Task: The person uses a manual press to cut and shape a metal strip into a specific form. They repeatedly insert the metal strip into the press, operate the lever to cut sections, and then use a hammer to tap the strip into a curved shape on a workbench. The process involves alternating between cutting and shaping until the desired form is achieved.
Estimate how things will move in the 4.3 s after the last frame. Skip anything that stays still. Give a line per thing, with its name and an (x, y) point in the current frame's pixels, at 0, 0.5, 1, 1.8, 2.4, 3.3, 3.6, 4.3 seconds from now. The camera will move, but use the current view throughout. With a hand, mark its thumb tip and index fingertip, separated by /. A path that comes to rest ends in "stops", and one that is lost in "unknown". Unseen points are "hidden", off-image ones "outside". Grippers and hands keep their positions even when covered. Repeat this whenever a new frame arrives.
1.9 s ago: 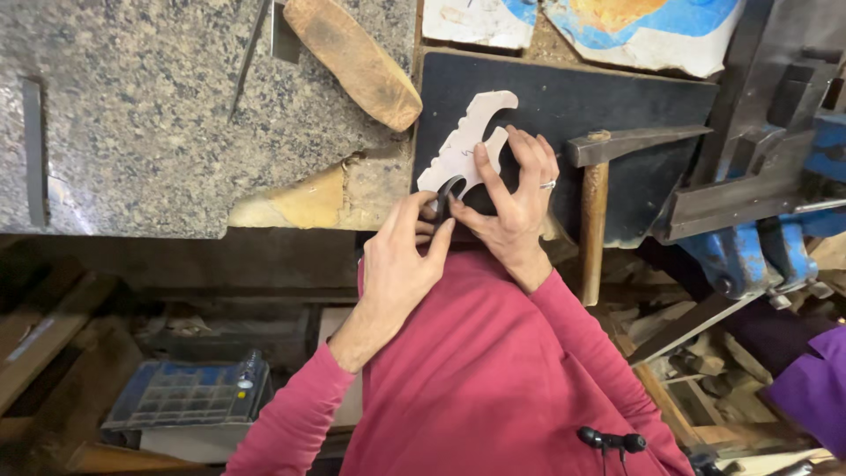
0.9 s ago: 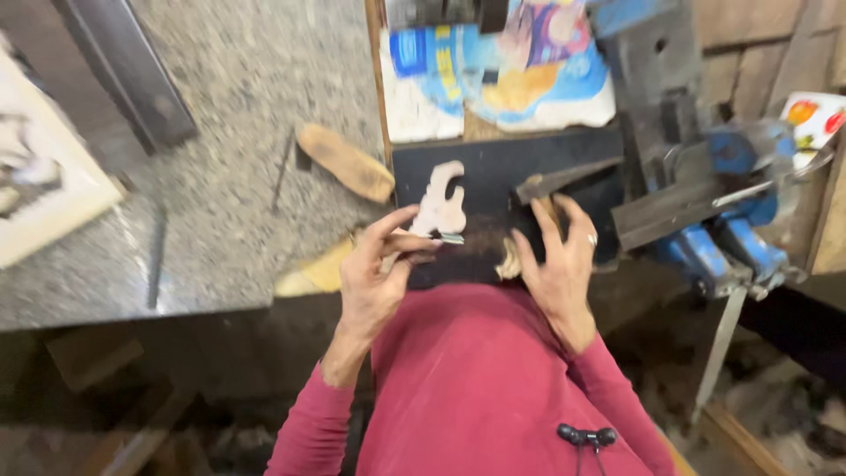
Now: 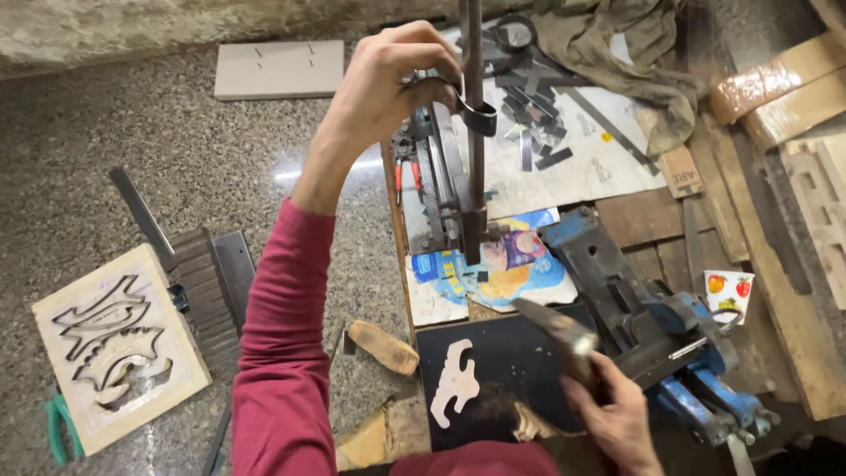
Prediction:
curved dark metal strip: (471, 114) (475, 90) (468, 89) (458, 208) (360, 399) (426, 429) stops
wooden-handled hammer: (576, 360) (560, 228) (546, 201) (540, 375) (538, 420) stops
flat white cut-out template: (455, 383) (455, 383) (455, 383) (455, 383) (445, 418) stops
left hand: (458, 92)/(452, 71) (467, 62)/(474, 40) (457, 59)/(457, 42) (432, 162)/(434, 170) (364, 426)/(361, 400) (418, 444)/(418, 440) (420, 445)/(421, 435) (422, 447)/(419, 430)
right hand: (571, 382)/(578, 362) (544, 223)/(532, 217) (502, 180)/(516, 140) (525, 377)/(529, 368) (445, 450)/(438, 403) (440, 447)/(442, 402) (439, 441)/(442, 400) (437, 440)/(446, 404)

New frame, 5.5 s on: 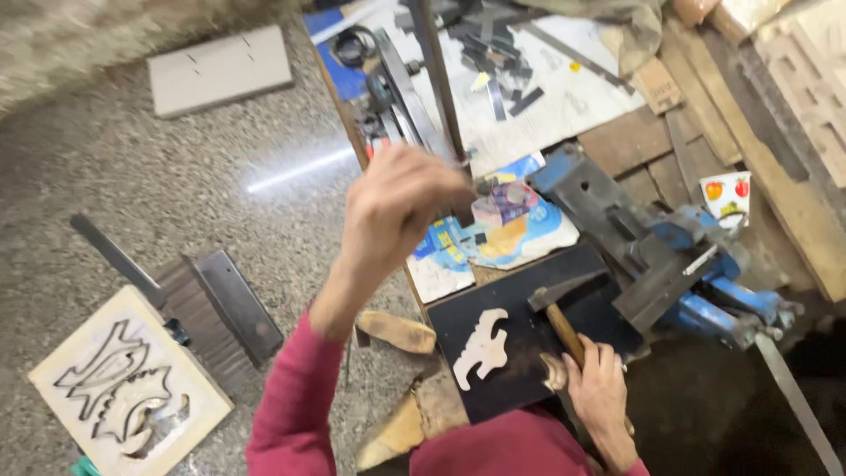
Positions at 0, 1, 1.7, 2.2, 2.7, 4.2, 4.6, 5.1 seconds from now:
curved dark metal strip: (465, 202) (448, 51) (430, 53) (429, 64) (420, 302) (435, 392) (437, 390) (444, 388)
wooden-handled hammer: (564, 331) (554, 225) (543, 183) (550, 288) (568, 357) (561, 360) stops
flat white cut-out template: (481, 349) (481, 349) (481, 349) (481, 349) (481, 349) (455, 372) (458, 371) (462, 376)
left hand: (450, 185)/(463, 191) (427, 19)/outside (413, 29)/(406, 3) (403, 48)/(395, 24) (419, 330)/(415, 309) (429, 409)/(430, 401) (430, 408)/(430, 398) (436, 406)/(435, 396)
right hand: (566, 356)/(581, 334) (530, 225)/(537, 203) (479, 143)/(485, 105) (531, 291)/(534, 266) (551, 369)/(556, 339) (456, 407)/(446, 373) (454, 407)/(446, 370) (461, 405)/(451, 371)

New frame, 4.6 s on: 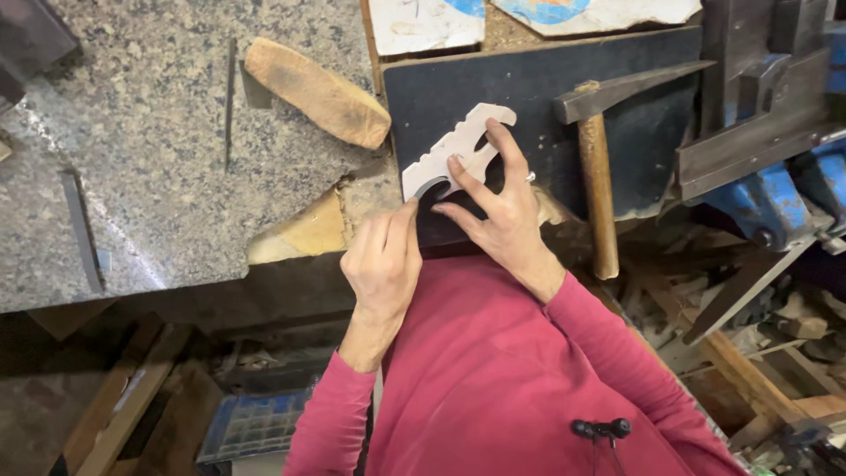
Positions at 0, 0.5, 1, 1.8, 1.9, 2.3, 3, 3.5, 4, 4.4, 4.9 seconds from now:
curved dark metal strip: (426, 188) (437, 189) (434, 189) (433, 195) (432, 197) (436, 217) outside outside outside outside outside
long steel press lever: (745, 288) (745, 288) (745, 288) (745, 288) (745, 288) (745, 288) (745, 288) (717, 261) (713, 271) (703, 265) (697, 259)
left hand: (407, 210)/(412, 201) (417, 212)/(422, 201) (414, 208)/(417, 206) (417, 213)/(421, 213) (415, 216)/(421, 207) (416, 226)/(416, 215) (812, 260)/outside outside outside outside outside
right hand: (440, 209)/(449, 161) (450, 207)/(456, 163) (455, 207)/(457, 161) (448, 215)/(450, 171) (446, 214)/(450, 169) (464, 236)/(475, 179) outside (716, 304)/(724, 307) (736, 329)/(745, 326) (720, 318)/(727, 318) (711, 308)/(723, 305)

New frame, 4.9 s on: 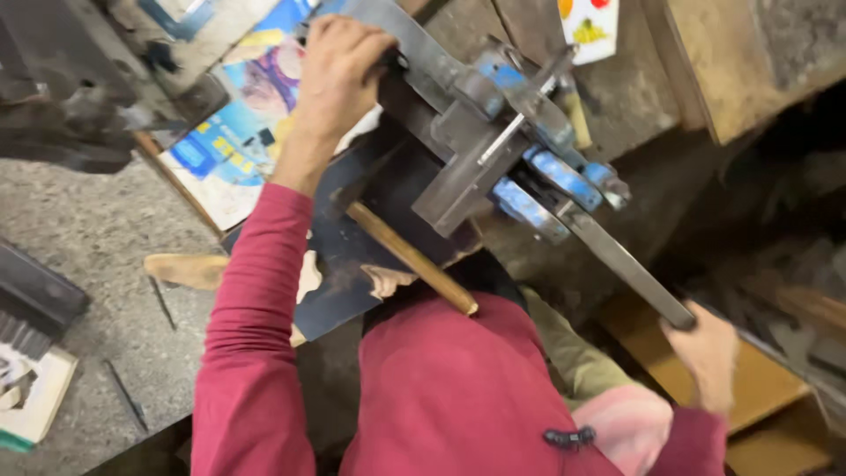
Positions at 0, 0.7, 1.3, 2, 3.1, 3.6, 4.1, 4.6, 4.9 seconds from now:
curved dark metal strip: (395, 59) (276, 262) (245, 348) (246, 327) (261, 333) (225, 351) (190, 383) outside outside
wooden-handled hammer: (397, 246) (397, 246) (397, 246) (397, 246) (397, 246) (397, 246) (387, 232) (410, 225) (386, 216)
flat white cut-out template: (308, 274) (308, 274) (308, 274) (322, 274) (347, 267) (339, 235) stops
long steel press lever: (628, 268) (632, 288) stops
left hand: (382, 68)/(391, 43) (310, 265)/(277, 241) (240, 366)/(231, 362) (246, 347)/(237, 336) (264, 346)/(256, 335) (233, 368)/(232, 347) (187, 395)/(170, 388) outside outside
right hand: (664, 318)/(682, 310) (489, 279)/(489, 253) (269, 338)/(256, 332) (281, 332)/(255, 307) (279, 322)/(264, 302) (240, 350)/(213, 338) (361, 297)/(350, 266) (380, 279)/(375, 258) (363, 272)/(356, 235)

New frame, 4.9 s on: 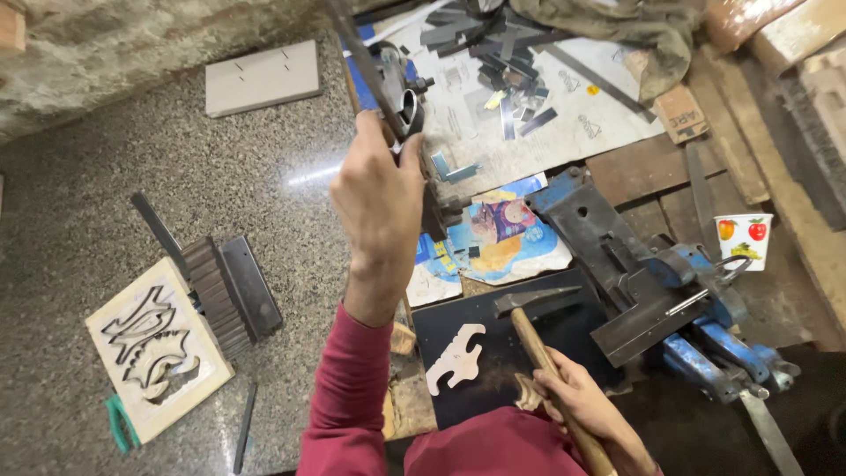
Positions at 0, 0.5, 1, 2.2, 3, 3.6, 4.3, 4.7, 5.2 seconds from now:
curved dark metal strip: (411, 122) (423, 143) (428, 154) (409, 135) (440, 219) (404, 423) (398, 395) stops
wooden-handled hammer: (535, 350) (539, 288) (516, 208) (549, 267) (535, 366) (538, 379) stops
flat white cut-out template: (456, 360) (456, 360) (456, 360) (456, 360) (456, 360) (456, 360) (454, 384) stops
left hand: (416, 136)/(385, 131) (431, 156)/(417, 174) (429, 171)/(420, 182) (415, 154)/(404, 172) (416, 237)/(403, 224) (382, 428)/(396, 420) (389, 417)/(389, 406) stops
right hand: (537, 373)/(527, 347) (539, 307)/(530, 268) (525, 227)/(529, 183) (551, 283)/(552, 246) (520, 390)/(521, 355) (420, 425)/(408, 402) (416, 419)/(413, 371) (419, 415)/(414, 373) (424, 412)/(417, 377)

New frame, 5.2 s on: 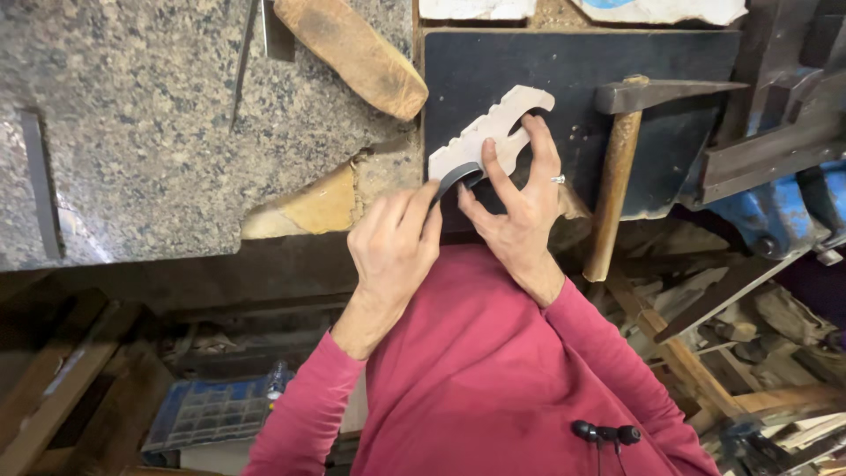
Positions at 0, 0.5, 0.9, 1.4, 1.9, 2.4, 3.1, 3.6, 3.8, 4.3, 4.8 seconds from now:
curved dark metal strip: (451, 178) (449, 182) (451, 180) (452, 177) (499, 223) outside outside outside outside outside outside
long steel press lever: (720, 294) (720, 294) (720, 294) (720, 294) (720, 294) (720, 294) (695, 283) (685, 269) (686, 268) (691, 267) (750, 280)
left hand: (432, 201)/(434, 181) (430, 211)/(434, 188) (429, 213)/(434, 184) (429, 211)/(439, 183) (492, 249)/(499, 207) (803, 174)/outside outside outside outside outside outside
right hand: (468, 188)/(485, 141) (466, 183)/(484, 143) (463, 186)/(483, 145) (463, 185)/(480, 145) (517, 205)/(537, 172) (761, 276)/(839, 275) (720, 331)/(725, 337) (699, 311)/(706, 312) (699, 313)/(705, 315) (702, 312)/(706, 315) (749, 300)/(785, 296)

